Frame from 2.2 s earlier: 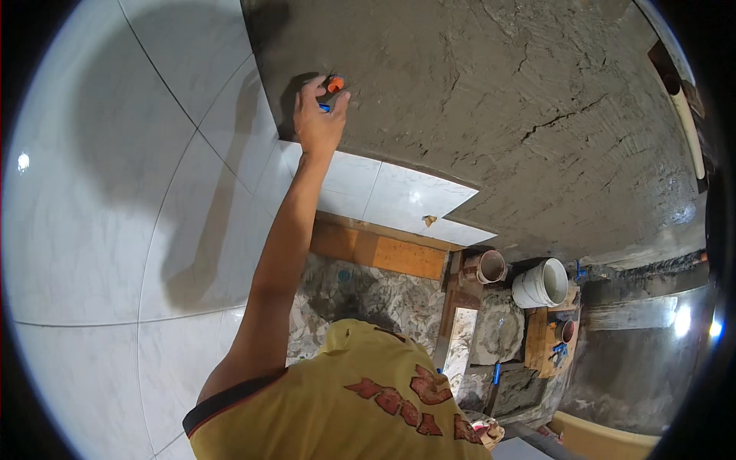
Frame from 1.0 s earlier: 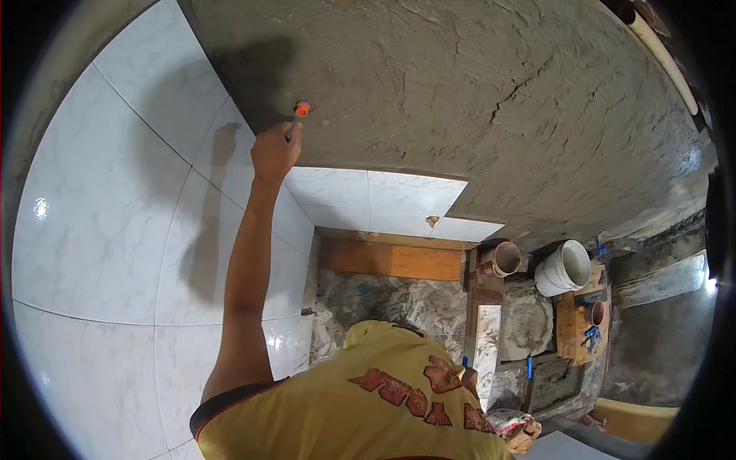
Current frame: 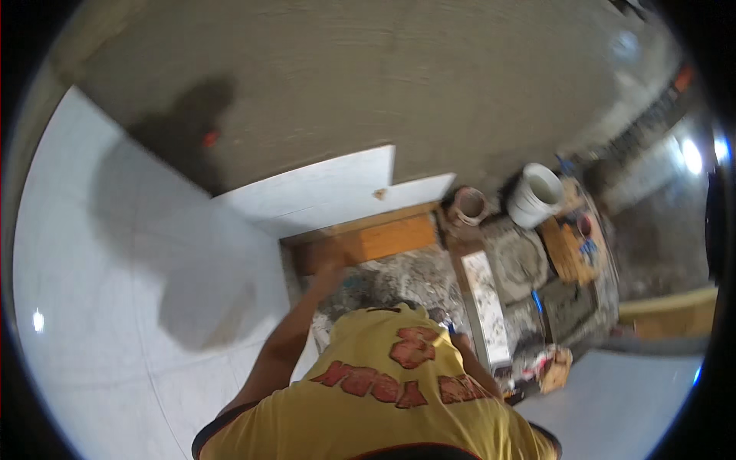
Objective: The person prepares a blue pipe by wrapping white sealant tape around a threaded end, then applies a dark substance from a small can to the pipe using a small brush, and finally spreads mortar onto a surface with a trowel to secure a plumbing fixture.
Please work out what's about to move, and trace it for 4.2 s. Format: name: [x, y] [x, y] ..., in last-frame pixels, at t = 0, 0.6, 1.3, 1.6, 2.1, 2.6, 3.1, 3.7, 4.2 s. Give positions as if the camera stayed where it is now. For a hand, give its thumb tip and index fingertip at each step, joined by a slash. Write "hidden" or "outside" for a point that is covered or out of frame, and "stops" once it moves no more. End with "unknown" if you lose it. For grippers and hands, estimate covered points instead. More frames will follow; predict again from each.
short blue pipe: [451, 330] [423, 301] [408, 281] [371, 286] [365, 319] [358, 351] [380, 362] [402, 372] [461, 287]
small metal can: hidden hidden [695, 297] [695, 297] [690, 290] [667, 302] [637, 315] [536, 284] [494, 284]
left hand: [335, 271]/[333, 269] [350, 282]/[348, 285] [425, 248]/[422, 262] [388, 264]/[383, 265] [419, 300]/[415, 306] [372, 315]/[368, 324] [437, 363]/[428, 358] [413, 373]/[405, 371] [467, 293]/[470, 275]
right hand: [444, 325]/[447, 333] [421, 306]/[424, 309] [453, 293]/[456, 285] [638, 290]/[633, 290] [684, 285]/[679, 303] [692, 299]/[689, 302] [643, 324]/[641, 320] [519, 293]/[516, 291] [475, 278]/[473, 278]

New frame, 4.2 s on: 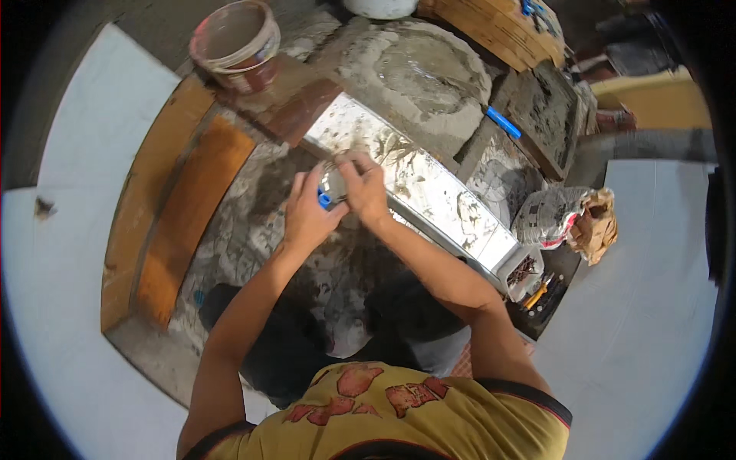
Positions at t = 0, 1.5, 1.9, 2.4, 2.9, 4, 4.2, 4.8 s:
short blue pipe: [324, 200] [274, 212] [289, 208] [271, 219] [325, 162] [314, 135] [329, 130] [329, 130]
small blue pipe fitting: hidden hidden hidden hidden hidden [319, 104] [337, 104] [331, 112]
small metal can: [335, 183] [308, 194] [322, 195] [298, 204] [345, 153] [353, 139] stops
blue-handled trowel: [496, 117] [486, 112] [487, 103] [502, 115] [503, 109] [491, 132] [503, 139] [500, 138]
left hand: [347, 200]/[322, 160] [292, 209]/[273, 182] [305, 209]/[291, 183] [289, 221]/[272, 193] [335, 169]/[316, 137] [328, 108]/[318, 86] [345, 109]/[335, 87] [214, 49]/[218, 60]
right hand: [339, 157]/[336, 160] [488, 116]/[490, 107] [488, 111]/[492, 102] [497, 122]/[501, 112] [498, 100]/[494, 103] [482, 120]/[479, 124] [500, 126]/[496, 133] [501, 124]/[491, 128]

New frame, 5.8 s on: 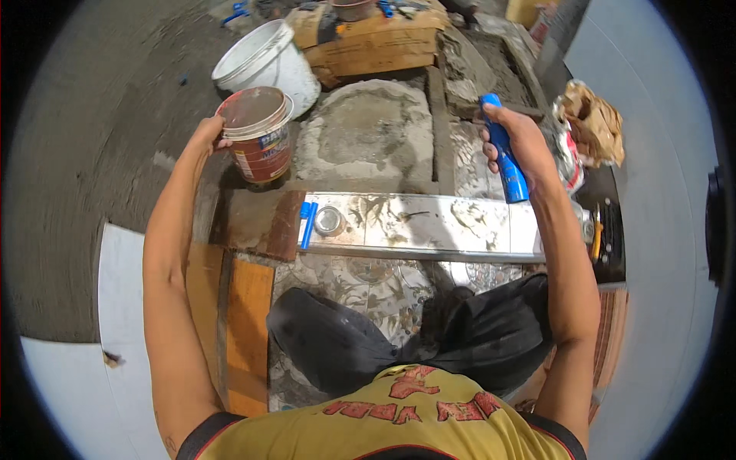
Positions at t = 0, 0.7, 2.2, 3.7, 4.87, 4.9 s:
blue-handled trowel: [495, 121] [532, 136] [524, 128] [450, 115] [411, 126] [409, 123]
small red paint bucket: [258, 135] [297, 131] [278, 123] [245, 158] stops
brown mortar-smeared board: [259, 222] [259, 222] [259, 222] [259, 222] [351, 81] [352, 81]
left hand: [222, 119]/[227, 125] [279, 95]/[276, 103] [256, 102]/[255, 103] [253, 240]/[256, 245] [333, 88]/[325, 86] [336, 87]/[328, 85]
right hand: [487, 104]/[484, 119] [527, 115]/[522, 133] [518, 112]/[514, 127] [446, 97]/[443, 106] [402, 126]/[404, 129] [400, 125]/[403, 128]

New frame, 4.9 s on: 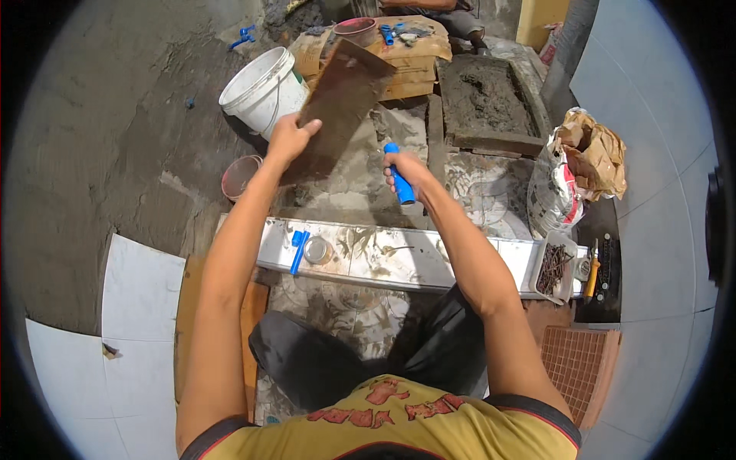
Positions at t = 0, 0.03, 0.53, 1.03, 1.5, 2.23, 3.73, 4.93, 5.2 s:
blue-handled trowel: [394, 159] [392, 157] [379, 151] [373, 159] [368, 162] [392, 177] [384, 174] [400, 153] [370, 165]
brown mortar-smeared board: [338, 113] [339, 113] [370, 122] [348, 111] [360, 132] [338, 125] [354, 131] [302, 133] [309, 122]
left hand: [318, 121]/[312, 118] [320, 121]/[314, 117] [349, 138]/[346, 127] [330, 125]/[326, 115] [341, 149]/[339, 137] [317, 139]/[312, 127] [329, 147]/[324, 135] [286, 140]/[279, 133] [293, 144]/[289, 136]
right hand: [384, 160]/[387, 162] [383, 159]/[386, 161] [366, 154]/[369, 155] [361, 162]/[364, 162] [357, 164]/[360, 165] [394, 189]/[400, 182] [394, 182]/[392, 178] [388, 146]/[390, 161] [358, 164]/[362, 175]

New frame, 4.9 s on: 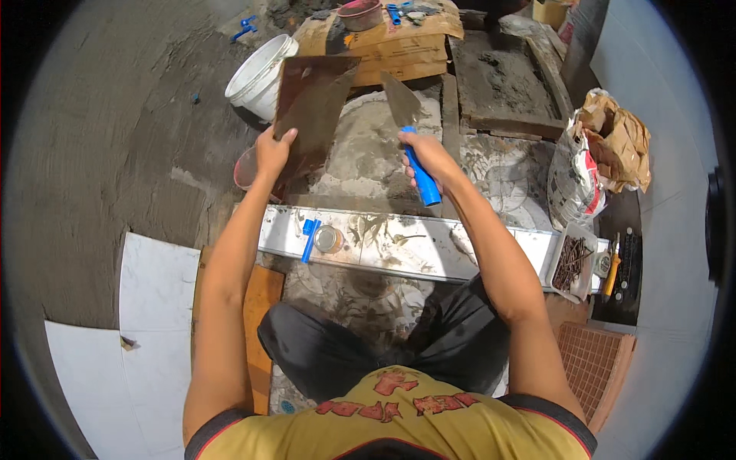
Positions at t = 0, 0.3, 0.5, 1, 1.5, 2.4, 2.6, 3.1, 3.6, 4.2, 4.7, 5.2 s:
blue-handled trowel: [411, 139] [379, 153] [380, 160] [386, 162] [402, 162] [393, 169] [385, 162] [413, 159] [424, 147] [410, 148] [417, 166] [406, 201]
brown mortar-smeared board: [311, 121] [316, 110] [304, 108] [300, 145] [311, 156] [286, 151] [291, 171] [245, 232] [271, 249] [255, 241] stops
left hand: [294, 129]/[287, 122] [300, 133]/[296, 125] [297, 118]/[294, 114] [275, 131]/[280, 131] [286, 141]/[292, 140] [255, 146]/[261, 146] [261, 159]/[266, 158] [219, 234]/[225, 233] [250, 242]/[250, 240] [253, 235]/[254, 232] [269, 317]/[263, 291] [337, 240]/[334, 211]
right hand: [397, 132]/[400, 148] [366, 152]/[372, 162] [369, 162]/[376, 177] [382, 173]/[393, 163] [399, 144]/[395, 169] [395, 177]/[392, 155] [385, 171]/[387, 154] [405, 149]/[415, 150] [412, 148]/[420, 151] [395, 154]/[410, 158] [405, 169]/[418, 176] [408, 209]/[415, 193]

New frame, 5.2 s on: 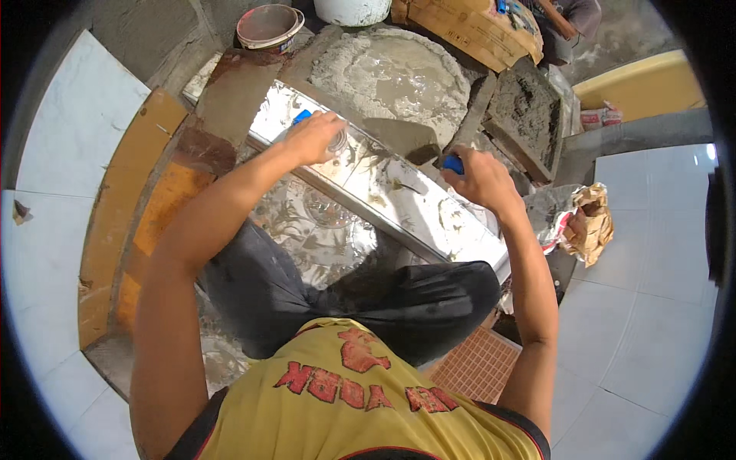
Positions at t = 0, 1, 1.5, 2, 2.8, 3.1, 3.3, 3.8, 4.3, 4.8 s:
round metal can lid: hidden hidden hidden hidden hidden hidden hidden [278, 92] [276, 108] [284, 107]
blue-handled trowel: [449, 162] [424, 134] [423, 111] [436, 142] [439, 160] [434, 155] [434, 157] [451, 159] [492, 203] [490, 169]
left hand: [331, 151]/[345, 121] [338, 149]/[348, 119] [333, 149]/[348, 121] [336, 149]/[352, 120] [343, 151]/[357, 127] [342, 148]/[354, 126] [343, 145]/[349, 123] [291, 93]/[275, 81] [278, 84]/[268, 83] [291, 73]/[282, 55]
right hand: [449, 171]/[458, 160] [434, 139]/[445, 131] [438, 113]/[441, 104] [438, 159]/[456, 154] [431, 177]/[453, 177] [440, 169]/[449, 156] [441, 168]/[449, 156] [446, 171]/[457, 165] [487, 201]/[492, 205] [487, 166]/[485, 174]

